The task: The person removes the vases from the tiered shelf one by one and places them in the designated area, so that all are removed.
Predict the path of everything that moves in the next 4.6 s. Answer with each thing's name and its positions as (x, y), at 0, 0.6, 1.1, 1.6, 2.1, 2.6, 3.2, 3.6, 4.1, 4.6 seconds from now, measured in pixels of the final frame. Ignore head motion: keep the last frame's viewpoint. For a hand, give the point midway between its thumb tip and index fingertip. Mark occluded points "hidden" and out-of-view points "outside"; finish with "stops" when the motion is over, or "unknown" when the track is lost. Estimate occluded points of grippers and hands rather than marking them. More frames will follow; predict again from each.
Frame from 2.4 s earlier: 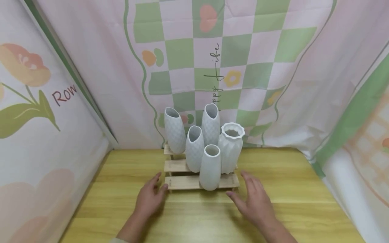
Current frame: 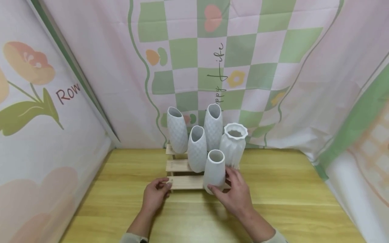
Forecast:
smooth white tapered vase: (215, 173) (223, 173) (233, 174) (242, 174) (250, 172) (255, 169) (257, 164) (257, 162) (257, 159) (256, 157)
right hand: (224, 177) (231, 179) (241, 181) (251, 180) (258, 179) (263, 176) (265, 170) (266, 165) (266, 162) (265, 160)

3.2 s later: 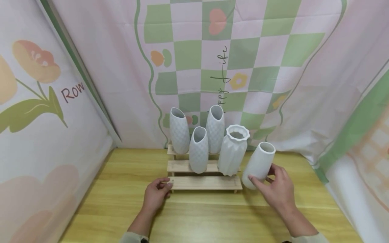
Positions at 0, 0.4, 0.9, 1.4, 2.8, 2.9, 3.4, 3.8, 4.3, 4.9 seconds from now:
smooth white tapered vase: (258, 166) (257, 163) (258, 160) (257, 157) (258, 159) (258, 159) (258, 160) (263, 155) stops
right hand: (266, 171) (266, 167) (267, 164) (265, 162) (265, 161) (265, 161) (268, 161) (267, 161) (259, 161) (244, 157)

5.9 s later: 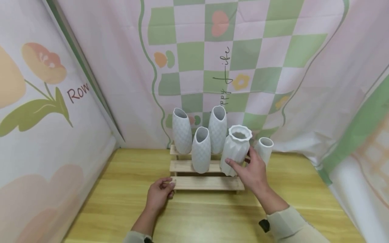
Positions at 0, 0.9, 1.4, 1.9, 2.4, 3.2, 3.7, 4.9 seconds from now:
white ribbed vase with scalloped rim: (236, 151) (239, 155) (242, 158) (246, 162) (251, 165) (258, 169) (266, 171) (279, 171)
right hand: (242, 152) (245, 156) (248, 159) (252, 163) (256, 167) (264, 170) (273, 172) (287, 173)

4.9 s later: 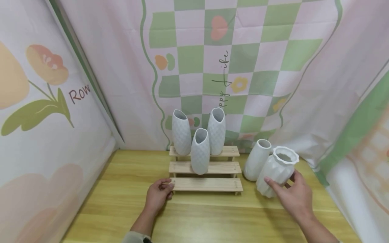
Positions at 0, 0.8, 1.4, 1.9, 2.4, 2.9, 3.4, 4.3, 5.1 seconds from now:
white ribbed vase with scalloped rim: (277, 172) (282, 169) (282, 166) (282, 164) stops
right hand: (284, 174) (291, 170) (292, 167) (290, 165) (289, 164) (287, 165) (287, 166) (293, 166) (275, 168)

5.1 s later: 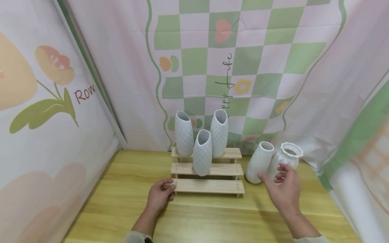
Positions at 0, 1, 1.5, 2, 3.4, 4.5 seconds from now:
right hand: (277, 170) (245, 169) (230, 166) (218, 160) (210, 158) (215, 165)

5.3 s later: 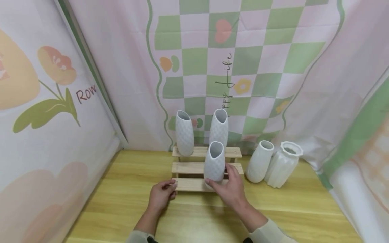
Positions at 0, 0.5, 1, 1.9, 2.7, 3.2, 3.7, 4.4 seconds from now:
white diamond-textured vase with slanted mouth: (215, 164) (224, 166) (230, 168) (242, 170) (253, 172) (259, 173) (259, 174) (259, 176)
right hand: (222, 172) (231, 174) (237, 176) (248, 177) (259, 179) (265, 178) stops

